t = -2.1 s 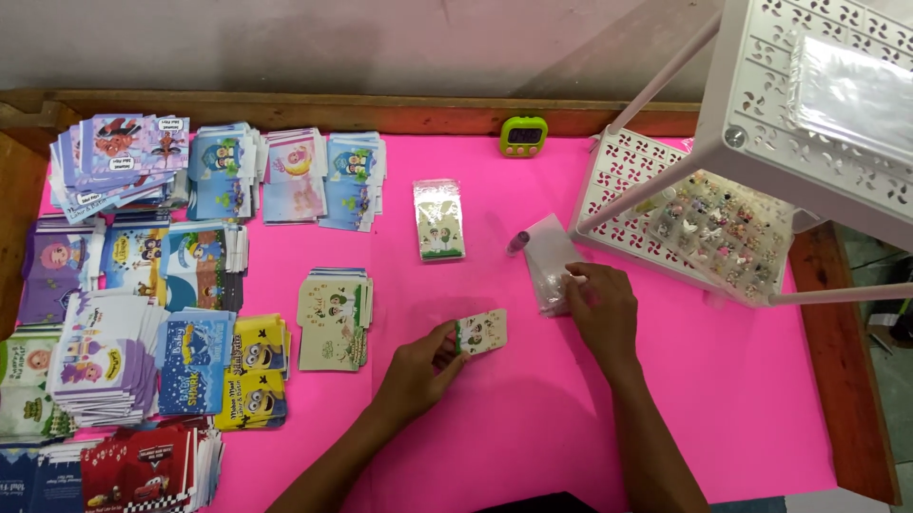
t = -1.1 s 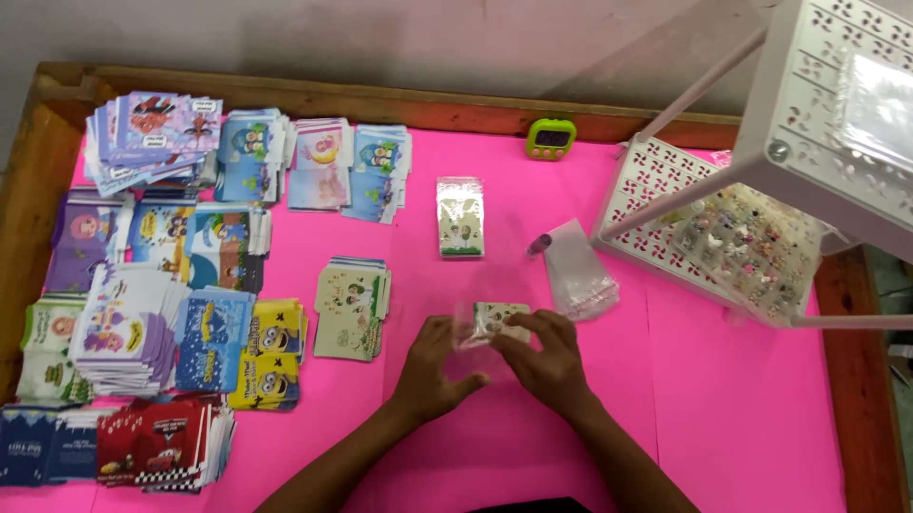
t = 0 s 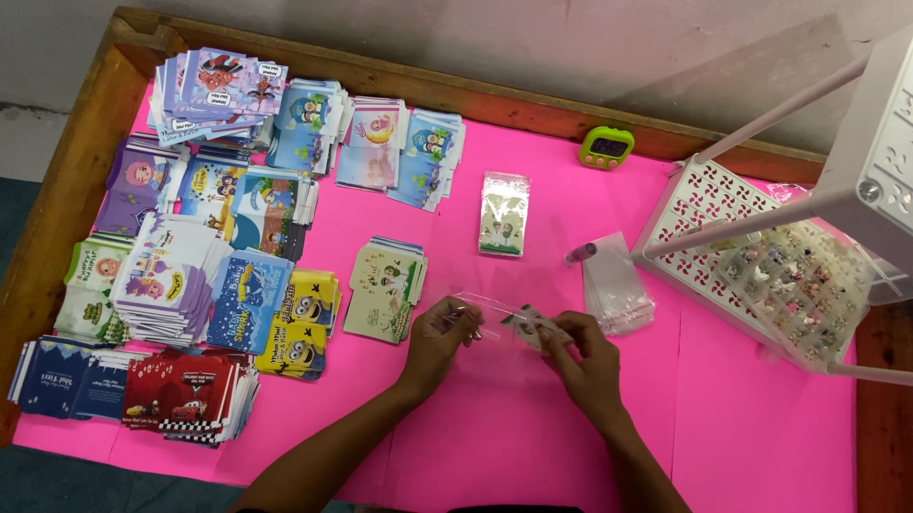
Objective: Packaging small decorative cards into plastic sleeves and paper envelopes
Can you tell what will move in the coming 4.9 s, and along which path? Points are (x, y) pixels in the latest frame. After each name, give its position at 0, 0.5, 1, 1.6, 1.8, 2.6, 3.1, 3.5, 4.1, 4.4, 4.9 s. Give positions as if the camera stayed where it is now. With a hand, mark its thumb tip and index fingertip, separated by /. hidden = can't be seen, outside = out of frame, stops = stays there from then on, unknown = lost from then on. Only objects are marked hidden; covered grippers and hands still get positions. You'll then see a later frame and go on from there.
folded pale green illustrated envelope: (534, 329) (526, 341) (522, 343) (512, 321) (514, 326) (516, 324) (521, 323) (523, 327) (522, 328) (522, 329) (499, 301)
clear plastic sleeve: (502, 319) (501, 319) (514, 326) (508, 308) (510, 305) (522, 326) (529, 329) (529, 331) (528, 332) (528, 333) (508, 295)
left hand: (477, 308)/(477, 320) (481, 313)/(480, 324) (496, 334)/(499, 320) (493, 327)/(491, 308) (491, 324)/(492, 300) (494, 331)/(489, 322) (502, 339)/(495, 317) (491, 324)/(496, 313) (490, 322)/(494, 309) (492, 325)/(495, 310) (486, 330)/(482, 320)
right hand: (544, 337)/(554, 322) (539, 347)/(554, 335) (531, 349)/(543, 335) (534, 341)/(536, 336) (536, 343)/(535, 336) (540, 345)/(542, 340) (540, 342)/(550, 340) (538, 343)/(551, 341) (536, 347)/(547, 342) (536, 345)/(551, 344) (584, 321)/(559, 327)

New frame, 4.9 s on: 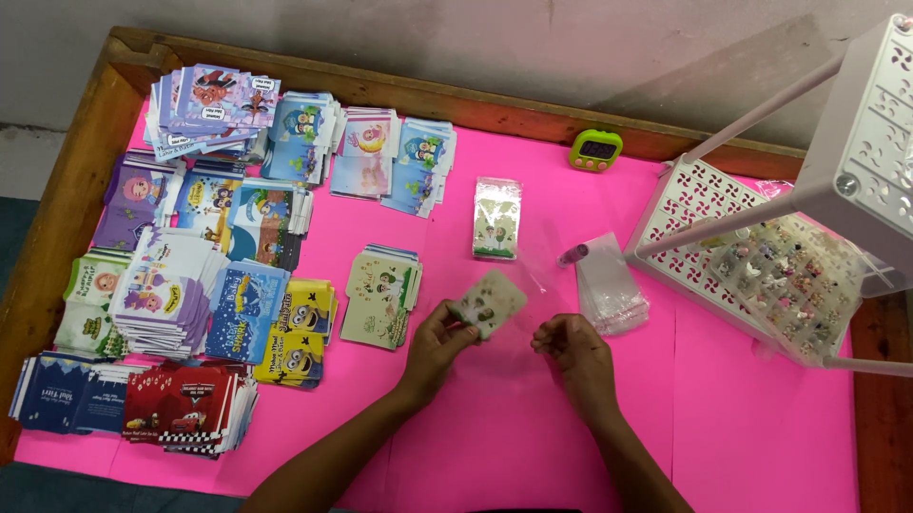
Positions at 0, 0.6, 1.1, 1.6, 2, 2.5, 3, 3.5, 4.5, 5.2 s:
folded pale green illustrated envelope: (489, 304) (520, 325) (517, 327) (520, 333) (520, 350) (531, 370) (542, 361) (513, 320) (496, 231) (495, 231)
clear plastic sleeve: (498, 298) (523, 313) (520, 318) (522, 323) (521, 346) (531, 368) (544, 360) (517, 313) (497, 224) (496, 224)
left hand: (478, 333)/(473, 323) (493, 338)/(491, 333) (493, 340)/(493, 335) (495, 340)/(496, 331) (496, 349)/(494, 347) (508, 369)/(506, 365) (516, 368)/(514, 364) (489, 328)/(490, 326) (483, 249)/(479, 242) (481, 251)/(474, 244)
right hand: (574, 321)/(549, 328) (529, 347)/(534, 349) (526, 347)/(533, 351) (533, 344)/(538, 344) (521, 353)/(526, 344) (515, 359)/(517, 355) (536, 341)/(537, 333) (526, 343)/(527, 339) (510, 365)/(515, 347) (509, 366)/(514, 345)

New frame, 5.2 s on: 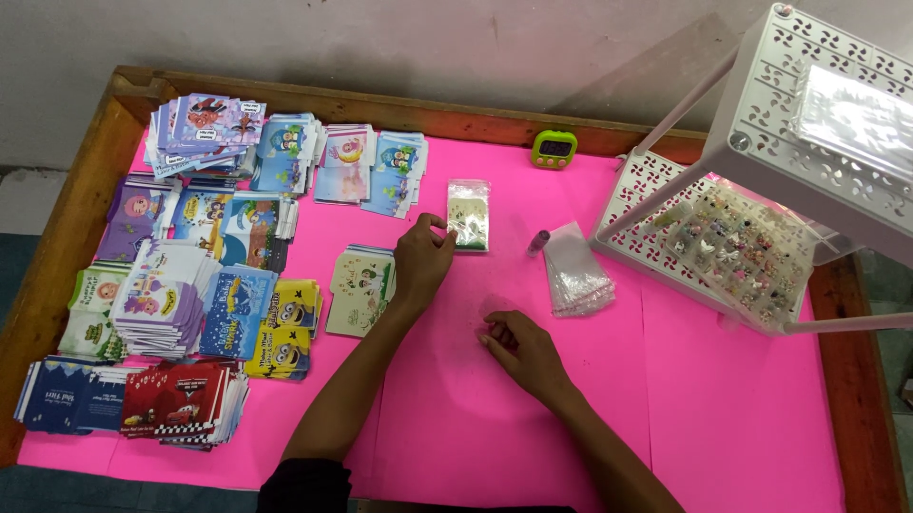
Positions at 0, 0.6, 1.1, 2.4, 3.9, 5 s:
unfolded green envelope with white back: (359, 292) (383, 286) (361, 279) (461, 322) (462, 307) (460, 309)
purple glue stick: (538, 242) (538, 242) (538, 242) (538, 242) (497, 368) (504, 312)
left hand: (452, 235)/(445, 229) (407, 264)/(387, 251) (384, 287)/(378, 285) (452, 292)/(478, 289) (462, 312)/(472, 305) (459, 323)/(472, 315)
right hand: (484, 339)/(487, 320) (481, 340)/(485, 321) (480, 337)/(484, 319) (541, 295)/(546, 283) (482, 354)/(482, 342) (484, 302)/(492, 296)

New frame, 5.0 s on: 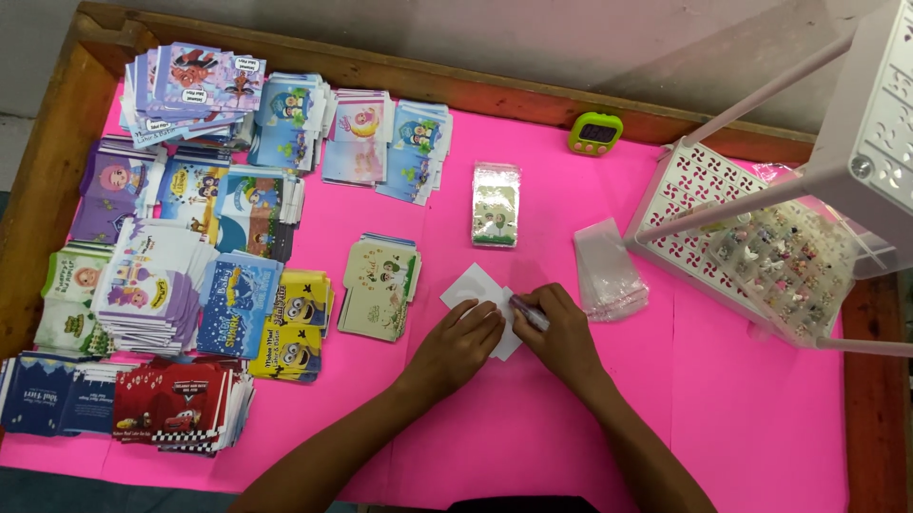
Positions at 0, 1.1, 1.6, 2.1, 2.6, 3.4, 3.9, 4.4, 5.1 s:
purple glue stick: (529, 312) (538, 347) (531, 317) (518, 304) (528, 359) (537, 330) (523, 310) (534, 341) (524, 370)
right hand: (516, 309)/(526, 302) (526, 346)/(535, 339) (518, 314)/(529, 308) (507, 301)/(516, 293) (519, 356)/(523, 347) (523, 328)/(534, 321) (512, 308)/(521, 301) (526, 339)/(531, 334) (507, 369)/(515, 359)

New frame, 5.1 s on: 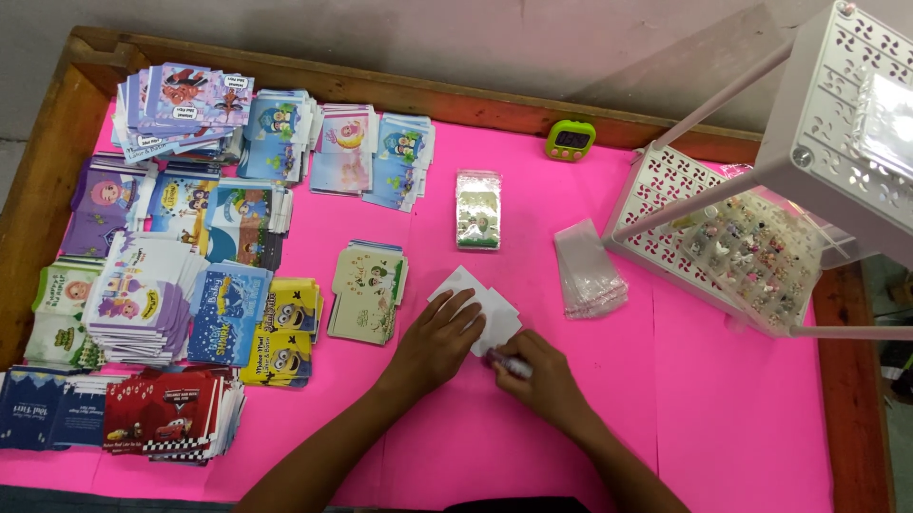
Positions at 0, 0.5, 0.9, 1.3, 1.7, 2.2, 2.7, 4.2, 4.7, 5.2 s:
purple glue stick: (511, 365) (505, 304) (504, 301) (523, 333) (521, 344) (525, 333) (514, 313) (518, 318) (510, 308) (527, 342)
right hand: (494, 364)/(502, 354) (494, 302)/(504, 297) (493, 299)/(500, 292) (515, 332)/(522, 328) (505, 345)/(515, 333) (509, 333)/(520, 324) (502, 312)/(509, 305) (504, 317)/(513, 311) (498, 306)/(506, 300) (515, 340)/(523, 334)

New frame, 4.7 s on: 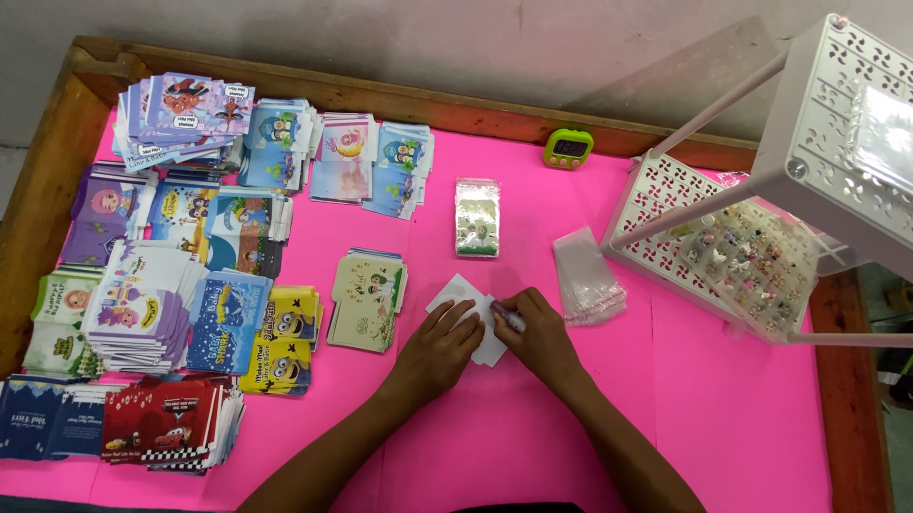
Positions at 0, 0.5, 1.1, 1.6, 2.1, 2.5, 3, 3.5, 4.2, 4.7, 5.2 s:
unfolded green envelope with white back: (471, 318) (472, 319) (484, 325) (492, 331) (492, 331) (487, 324) stops
purple glue stick: (508, 316) (525, 350) (547, 286) (553, 245) stops
left hand: (476, 340)/(481, 328) (477, 341)/(479, 329) (468, 347)/(497, 329) (496, 386)/(498, 338) (489, 379)/(499, 340) (483, 364)/(493, 342) (482, 362)/(477, 361) (480, 358)/(486, 346) (476, 366)/(487, 360) stops
right hand: (496, 315)/(504, 308) (513, 348)/(521, 342) (548, 294)/(542, 274) (549, 251)/(556, 236) (548, 260)/(598, 220) (517, 364)/(515, 352) (510, 356)/(515, 353) (510, 352)/(516, 348) (516, 354)/(520, 344) (516, 356)/(524, 339) (518, 358)/(529, 341)

